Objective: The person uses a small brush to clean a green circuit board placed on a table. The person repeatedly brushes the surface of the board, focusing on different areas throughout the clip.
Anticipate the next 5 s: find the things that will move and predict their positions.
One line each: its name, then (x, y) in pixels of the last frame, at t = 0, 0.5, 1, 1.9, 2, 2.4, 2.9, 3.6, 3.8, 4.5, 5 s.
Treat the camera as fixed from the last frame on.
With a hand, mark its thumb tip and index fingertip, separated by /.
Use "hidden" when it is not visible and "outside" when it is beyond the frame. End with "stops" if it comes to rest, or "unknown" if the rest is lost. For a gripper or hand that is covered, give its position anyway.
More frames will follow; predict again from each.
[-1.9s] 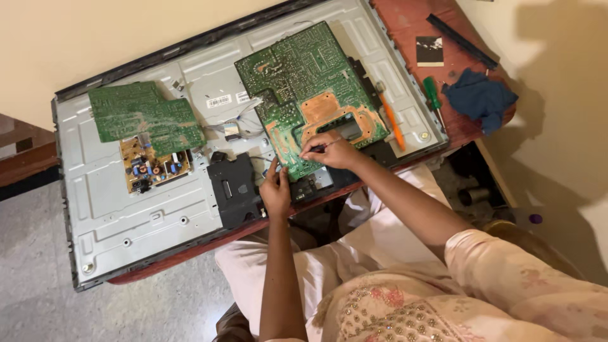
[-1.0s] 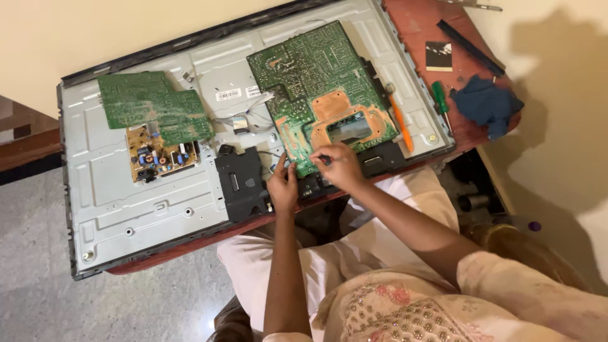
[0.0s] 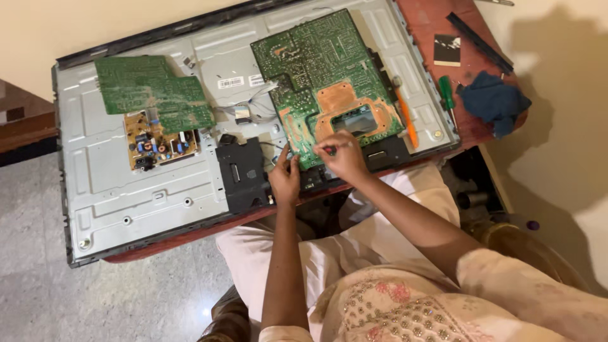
small red-handled metal tool: (328, 149) (321, 139) (314, 137) (327, 140) (326, 141) (328, 140) (328, 142) (329, 138) (328, 139) (320, 136) (327, 130)
right hand: (315, 149)/(320, 149) (312, 142)/(313, 140) (305, 136)/(305, 135) (316, 145)/(314, 139) (317, 145)/(316, 141) (319, 141)/(316, 138) (316, 144)/(315, 141) (318, 142)/(316, 139) (317, 143)/(317, 141) (313, 145)/(313, 140) (315, 144)/(311, 140)

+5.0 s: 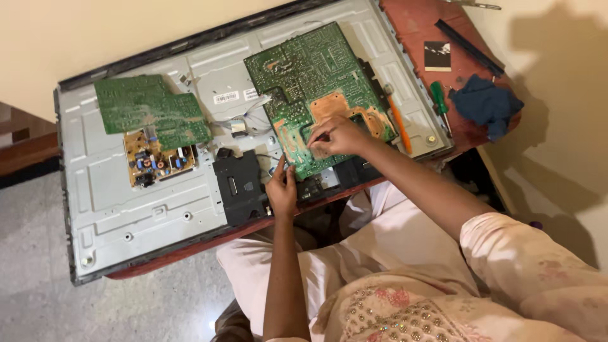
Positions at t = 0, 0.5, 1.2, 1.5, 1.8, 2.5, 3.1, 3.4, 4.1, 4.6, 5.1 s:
orange toothbrush: (399, 121) (399, 121) (399, 121) (399, 121) hidden hidden (306, 174) (346, 144) (300, 159) (317, 180) (408, 110)
small red-handled metal tool: (321, 139) (318, 143) (318, 147) (321, 142) (381, 111) hidden hidden hidden hidden hidden hidden
left hand: (291, 168)/(283, 157) (291, 168)/(282, 156) (292, 167)/(282, 156) (291, 169)/(283, 157) (288, 167)/(281, 157) (280, 167)/(283, 154) stops
right hand: (309, 152)/(306, 148) (311, 151)/(308, 148) (308, 154)/(306, 150) (309, 150)/(307, 148) (381, 112)/(369, 111) (354, 165)/(346, 147) (323, 187)/(308, 172) (360, 170)/(349, 153) (316, 175)/(303, 158) (337, 193)/(322, 179) (412, 127)/(413, 116)

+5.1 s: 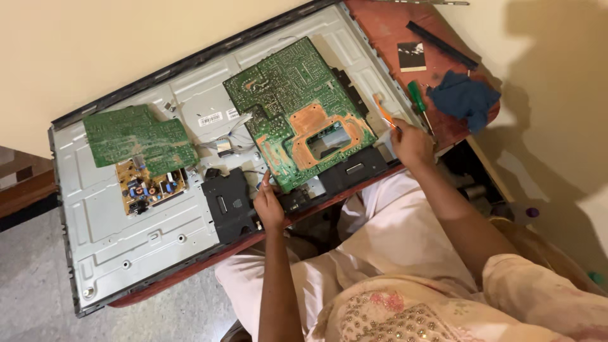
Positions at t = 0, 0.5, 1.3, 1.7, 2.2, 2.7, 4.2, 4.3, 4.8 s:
left hand: (265, 182)/(268, 171) (272, 181)/(268, 172) (279, 179)/(268, 168) stops
right hand: (392, 132)/(393, 121) (336, 169)/(320, 162) (311, 185)/(290, 178) (303, 173)/(284, 170) (304, 176)/(286, 173) (308, 180)/(290, 173) (306, 180)/(287, 173) (306, 180)/(288, 175) (299, 179)/(294, 172)

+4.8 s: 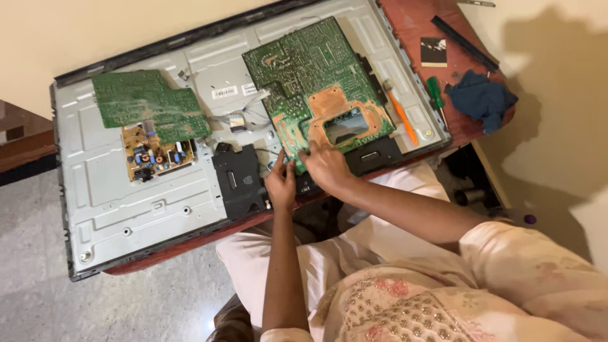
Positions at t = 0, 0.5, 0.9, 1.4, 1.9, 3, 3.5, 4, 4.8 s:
right hand: (313, 162)/(308, 155) (310, 163)/(306, 155) (312, 163)/(306, 155) (315, 156)/(300, 150) (326, 152)/(306, 147) (326, 155)/(305, 147) (328, 151)/(308, 146) (325, 154)/(306, 147) (323, 160)/(302, 154)

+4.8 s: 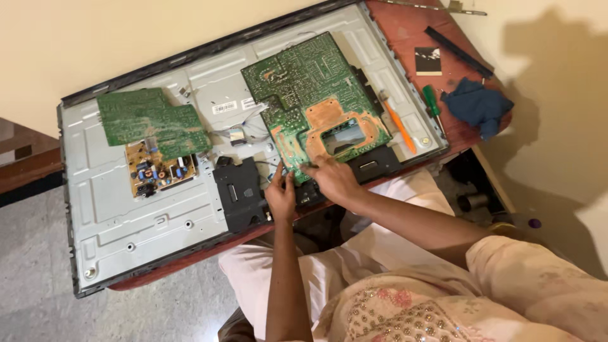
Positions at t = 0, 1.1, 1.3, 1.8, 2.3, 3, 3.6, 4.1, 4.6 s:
small red-handled metal tool: hidden (315, 167) (318, 180) (315, 180) (321, 190) (323, 191) (315, 182) (324, 171) hidden
right hand: (322, 168)/(301, 163) (303, 167)/(300, 163) (307, 177)/(302, 173) (306, 183)/(302, 177) (306, 186)/(302, 180) (306, 185)/(302, 180) (306, 181)/(301, 176) (324, 199)/(312, 153) (318, 178)/(307, 176)

